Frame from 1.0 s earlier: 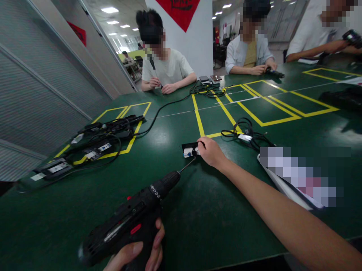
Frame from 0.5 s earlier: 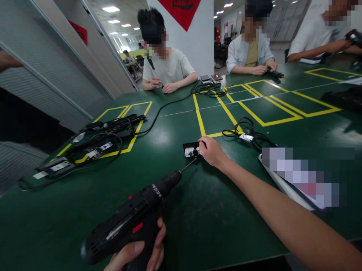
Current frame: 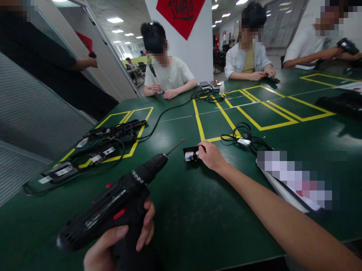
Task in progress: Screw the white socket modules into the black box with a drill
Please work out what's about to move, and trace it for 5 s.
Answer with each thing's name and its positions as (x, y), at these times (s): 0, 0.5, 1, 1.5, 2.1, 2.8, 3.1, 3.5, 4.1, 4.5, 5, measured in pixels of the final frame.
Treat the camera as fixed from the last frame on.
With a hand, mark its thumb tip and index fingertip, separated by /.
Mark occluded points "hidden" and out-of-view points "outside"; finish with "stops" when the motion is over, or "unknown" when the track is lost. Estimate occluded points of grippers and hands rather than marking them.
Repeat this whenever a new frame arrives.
black cordless drill: (115, 206) (138, 186) (142, 187) (143, 192) (142, 193) (141, 197) stops
left hand: (127, 226)/(147, 205) (142, 202)/(160, 192) (146, 204)/(165, 194) (138, 205)/(166, 200) (138, 210)/(166, 201) (144, 216)/(167, 207) stops
right hand: (200, 147)/(197, 148) (202, 145)/(199, 147) (204, 142)/(201, 143) (203, 140)/(201, 142) (204, 142)/(201, 146) stops

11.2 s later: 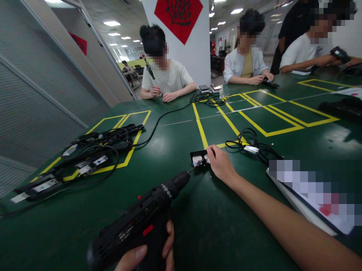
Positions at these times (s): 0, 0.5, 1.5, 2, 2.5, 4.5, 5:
black cordless drill: (141, 223) (141, 224) (141, 223) (140, 218) hidden (221, 238) (221, 238)
black box with white socket modules: (201, 158) (200, 158) (200, 158) (202, 158) (203, 158) (198, 164) (198, 165)
right hand: (210, 148)/(207, 153) (210, 148)/(206, 152) (210, 148)/(206, 152) (211, 148)/(207, 151) (212, 148)/(209, 148) (207, 157)/(204, 157) (206, 157)/(203, 158)

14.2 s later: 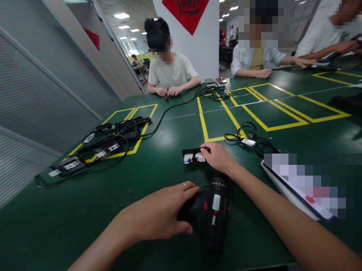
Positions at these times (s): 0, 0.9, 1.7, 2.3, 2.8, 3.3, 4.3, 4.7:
left hand: (193, 221)/(205, 184) (194, 166)/(198, 157) (196, 163)/(196, 154) (193, 159)/(193, 152) (192, 158)/(192, 151) (193, 160)/(192, 154) (194, 168)/(194, 161) (190, 166)/(195, 160)

